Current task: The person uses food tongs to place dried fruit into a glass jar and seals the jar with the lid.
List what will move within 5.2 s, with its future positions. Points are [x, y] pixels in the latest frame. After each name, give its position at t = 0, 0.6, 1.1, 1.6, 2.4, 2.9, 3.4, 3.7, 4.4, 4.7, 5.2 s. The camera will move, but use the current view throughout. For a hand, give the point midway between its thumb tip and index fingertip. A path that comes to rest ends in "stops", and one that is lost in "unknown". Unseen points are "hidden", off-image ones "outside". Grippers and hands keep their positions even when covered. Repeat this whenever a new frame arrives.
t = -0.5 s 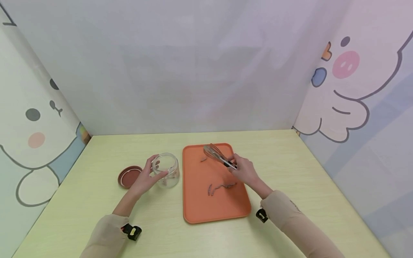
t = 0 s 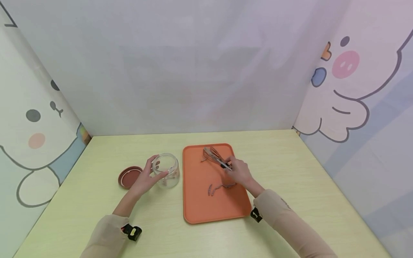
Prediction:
metal food tongs: [219, 161] [216, 162] [216, 164] [221, 164] [230, 158] [229, 156] [219, 154] [211, 154] [196, 162] [190, 162] [185, 160]
small dried fruit strip: [203, 161] [203, 161] [201, 159] [205, 156] [212, 150] [206, 148] [194, 147] [186, 148] [170, 156] [164, 156] hidden
right hand: [225, 167] [222, 169] [224, 171] [229, 171] [239, 166] [237, 164] [228, 162] [222, 162] [206, 169] [199, 169] [194, 168]

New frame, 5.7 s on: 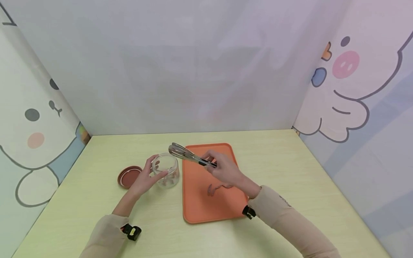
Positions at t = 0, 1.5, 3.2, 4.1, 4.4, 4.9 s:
metal food tongs: [195, 158] [240, 180] [240, 183] [234, 163] [228, 157] [215, 152]
bent dried fruit strip: [214, 189] [214, 189] [214, 187] [205, 161] [199, 154] [185, 149]
right hand: [203, 165] [249, 184] [249, 187] [243, 168] [237, 162] [225, 157]

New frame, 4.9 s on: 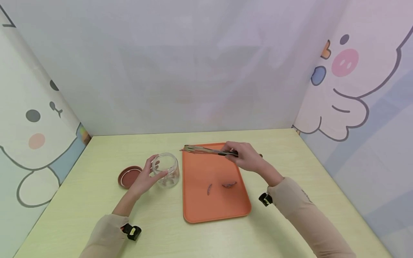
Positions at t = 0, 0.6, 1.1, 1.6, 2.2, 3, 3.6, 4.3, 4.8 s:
metal food tongs: [214, 151] [200, 156] [191, 156] [192, 158] [210, 154] [232, 170] [237, 180] [237, 184] [238, 184]
bent dried fruit strip: [184, 149] [170, 154] [162, 153] hidden hidden hidden hidden hidden hidden
right hand: [224, 156] [209, 161] [199, 161] [199, 163] [217, 160] [240, 174] [244, 182] [245, 187] [246, 188]

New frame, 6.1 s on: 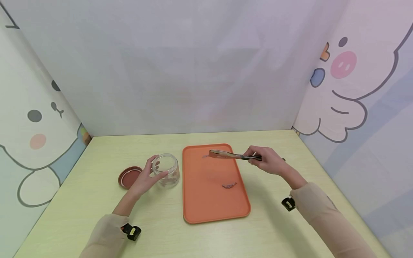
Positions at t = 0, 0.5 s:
metal food tongs: [239, 156] [228, 153]
short dried fruit strip: [207, 156] [197, 152]
right hand: [247, 161] [237, 157]

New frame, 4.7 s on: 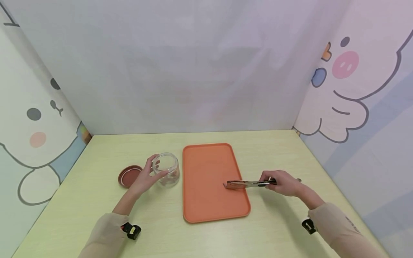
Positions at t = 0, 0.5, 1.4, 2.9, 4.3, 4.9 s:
metal food tongs: [256, 183] [253, 178] [242, 158] [197, 158] [209, 156] [224, 155]
curved dried fruit strip: [228, 186] [225, 178] [213, 156] [169, 156] hidden hidden
right hand: [265, 187] [263, 182] [250, 164] [206, 162] [218, 164] [230, 163]

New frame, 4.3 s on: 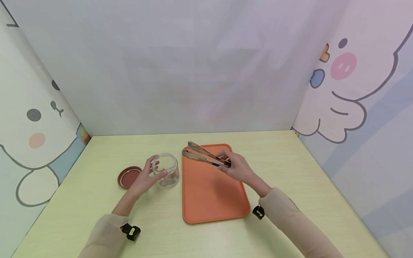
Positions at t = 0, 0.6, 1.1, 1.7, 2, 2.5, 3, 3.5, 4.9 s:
metal food tongs: [208, 156] [223, 155] [234, 157] [253, 162] [259, 167] [265, 174] [266, 177] [267, 178] [260, 168]
right hand: [217, 164] [230, 164] [239, 167] [256, 170] [262, 173] [268, 178] [271, 181] [270, 183] [244, 168]

